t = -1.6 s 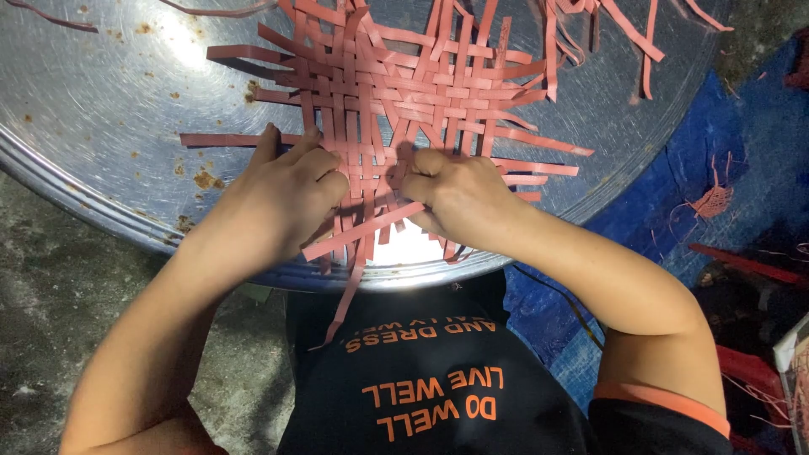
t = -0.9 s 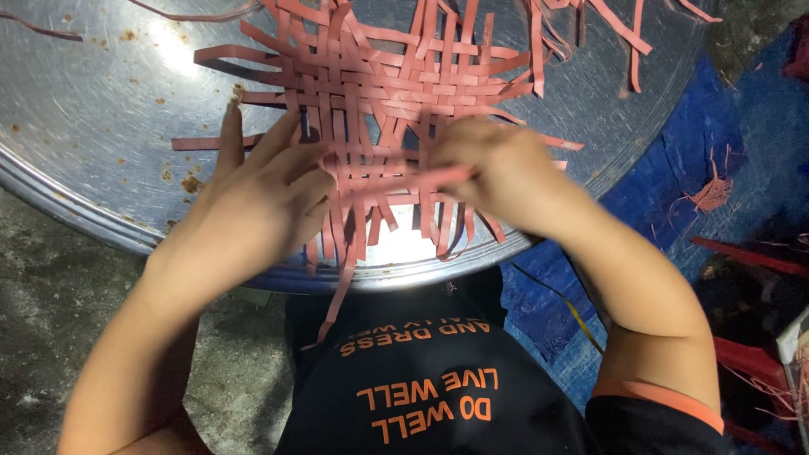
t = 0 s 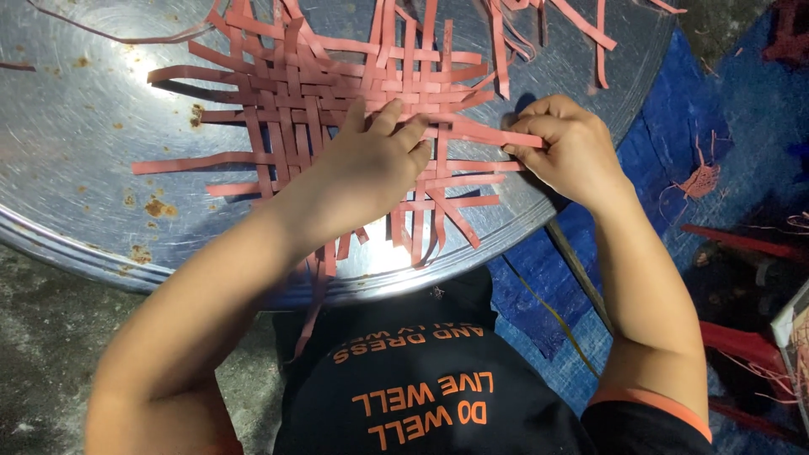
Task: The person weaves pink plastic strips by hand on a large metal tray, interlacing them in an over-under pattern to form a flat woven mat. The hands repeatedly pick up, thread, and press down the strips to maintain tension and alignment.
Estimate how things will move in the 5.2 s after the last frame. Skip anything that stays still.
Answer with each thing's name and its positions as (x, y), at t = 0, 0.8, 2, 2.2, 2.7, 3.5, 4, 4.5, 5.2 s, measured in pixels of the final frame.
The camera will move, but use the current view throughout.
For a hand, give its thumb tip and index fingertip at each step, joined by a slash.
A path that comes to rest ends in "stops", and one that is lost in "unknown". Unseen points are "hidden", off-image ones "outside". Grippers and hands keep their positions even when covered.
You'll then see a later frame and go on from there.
flat pink plastic strip: (493, 134) (553, 121) (445, 183) (443, 187) (448, 145) (519, 0) outside (425, 8) (412, 22)
left hand: (397, 167)/(418, 147) (409, 185)/(421, 152) (420, 194)/(419, 132) (420, 196)/(418, 135) (424, 194)/(424, 132) (424, 193)/(424, 127) (427, 199)/(419, 104) stops
right hand: (509, 144)/(511, 132) (546, 141)/(550, 137) (442, 190)/(441, 165) (440, 194)/(437, 170) (446, 182)/(447, 131) (538, 14)/(523, 17) outside/(511, 3) (465, 18)/(467, 26) (457, 37)/(436, 40)

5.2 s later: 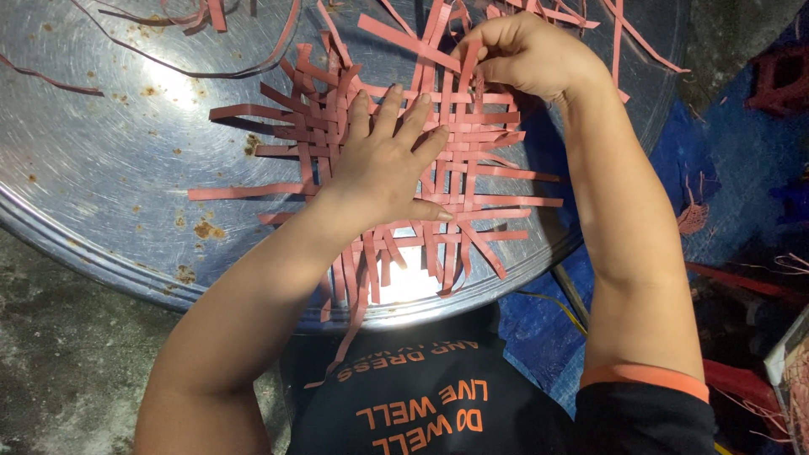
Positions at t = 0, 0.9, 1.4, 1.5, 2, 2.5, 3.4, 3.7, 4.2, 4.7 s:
flat pink plastic strip: (440, 58) (449, 45) (480, 31) (485, 27) (486, 36) (487, 48) (461, 37) (429, 73) (434, 82) (438, 96)
left hand: (448, 220)/(441, 129) (449, 219)/(444, 130) (449, 219)/(443, 129) (448, 219)/(444, 130) (450, 220)/(443, 130) (449, 221)/(444, 130) (450, 221)/(445, 131) (451, 221)/(443, 133) (442, 224)/(432, 145) (450, 224)/(441, 133)
right hand: (479, 73)/(461, 75) (476, 61)/(472, 59) (491, 39)/(498, 44) (494, 30)/(493, 38) (489, 48)/(492, 41) (493, 69)/(498, 66) (483, 68)/(482, 71) (472, 82)/(466, 89) (480, 89)/(460, 87) (475, 84)/(471, 81)

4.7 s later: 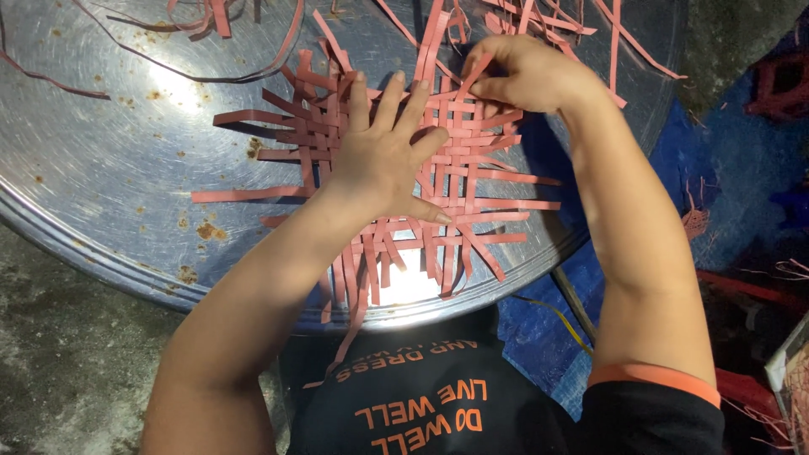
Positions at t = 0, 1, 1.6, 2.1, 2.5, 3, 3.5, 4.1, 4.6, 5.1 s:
flat pink plastic strip: (436, 97) (439, 96) (441, 94) (413, 92) hidden hidden hidden hidden hidden hidden
left hand: (448, 224)/(439, 134) (447, 226)/(442, 130) (450, 225)/(442, 129) (445, 225)/(438, 120) (405, 73)/(403, 90) (406, 72)/(409, 78) (426, 29)/(452, 4) (435, 41)/(428, 24) (447, 24)/(451, 9) (469, 41)/(453, 6)
right hand: (473, 85)/(469, 83) (482, 98)/(481, 97) (498, 87)/(506, 76) (451, 90)/(439, 85) (444, 90)/(439, 85) (430, 94)/(429, 80) (446, 82)/(444, 78) (445, 81)/(449, 72) (445, 76)/(450, 69) (450, 72)/(454, 64)

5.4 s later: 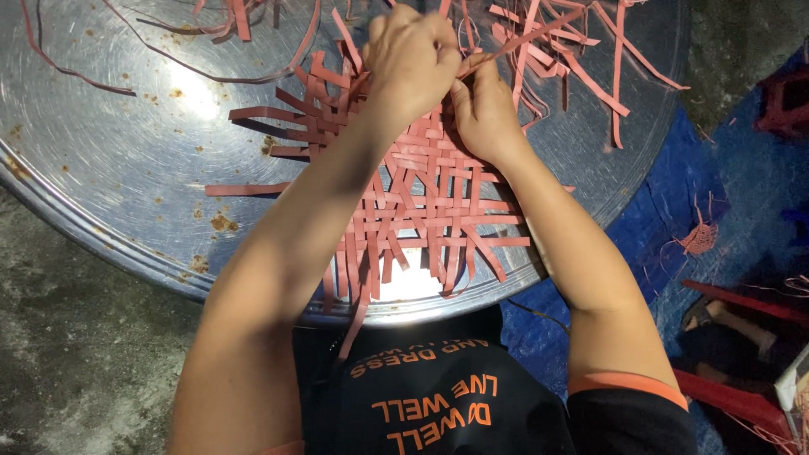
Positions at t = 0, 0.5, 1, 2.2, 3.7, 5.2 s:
left hand: (439, 50)/(453, 49) (435, 92)/(444, 94) (415, 72)/(409, 87) (415, 94)/(425, 63) (409, 81)/(423, 70) (429, 80)/(424, 77)
right hand: (457, 80)/(461, 72) (449, 83)/(452, 82) (450, 89)/(452, 86) (448, 92)/(451, 74) (493, 85)/(497, 80) (453, 81)/(443, 74)

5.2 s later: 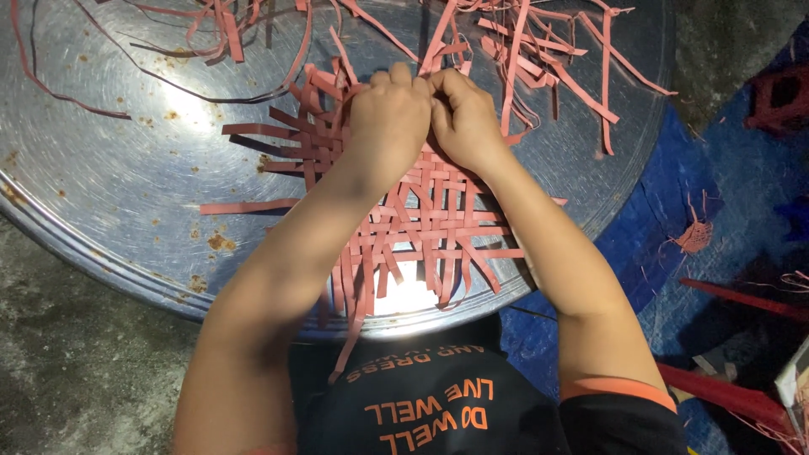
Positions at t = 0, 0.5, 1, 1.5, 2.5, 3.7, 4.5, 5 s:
left hand: (415, 101)/(410, 98) (399, 85)/(410, 97) (382, 108)/(417, 101) (411, 102)/(408, 110) (422, 60)/(423, 65) (420, 103)/(447, 78) (373, 120)/(407, 96) (398, 112)/(411, 92)
right hand: (437, 102)/(428, 96) (434, 110)/(436, 109) (421, 115)/(418, 100) (430, 102)/(435, 99) (440, 109)/(437, 102) (431, 105)/(428, 92) (422, 106)/(432, 101) (421, 108)/(416, 90)

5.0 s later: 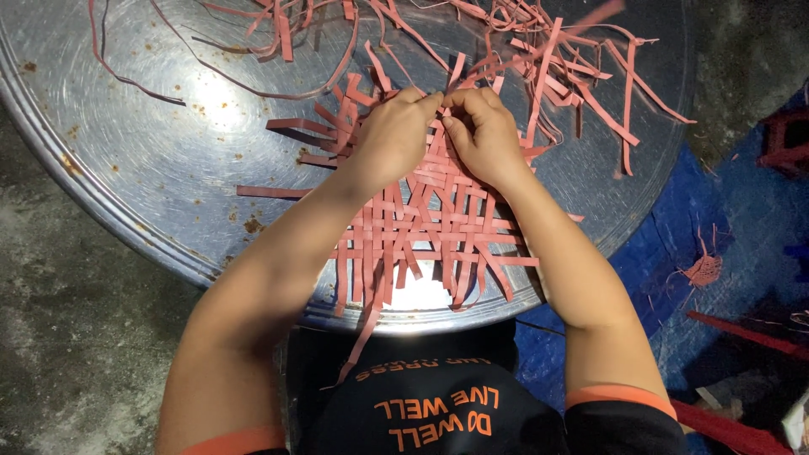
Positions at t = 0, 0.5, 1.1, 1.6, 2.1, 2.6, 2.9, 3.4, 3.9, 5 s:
left hand: (426, 121)/(440, 104) (419, 118)/(457, 93) (361, 111)/(362, 134) (386, 121)/(375, 125) (373, 112)/(371, 121) (387, 87)/(369, 67) (373, 98)/(374, 100) (400, 109)/(378, 97) (398, 90)/(375, 65) (417, 134)/(436, 104)
right hand: (448, 119)/(445, 102) (439, 115)/(445, 105) (448, 111)/(453, 112) (444, 112)/(450, 106) (441, 112)/(447, 108) (445, 110)/(448, 112) (442, 110)/(444, 111) (442, 113)/(436, 100) (442, 114)/(439, 100) (462, 109)/(456, 76)

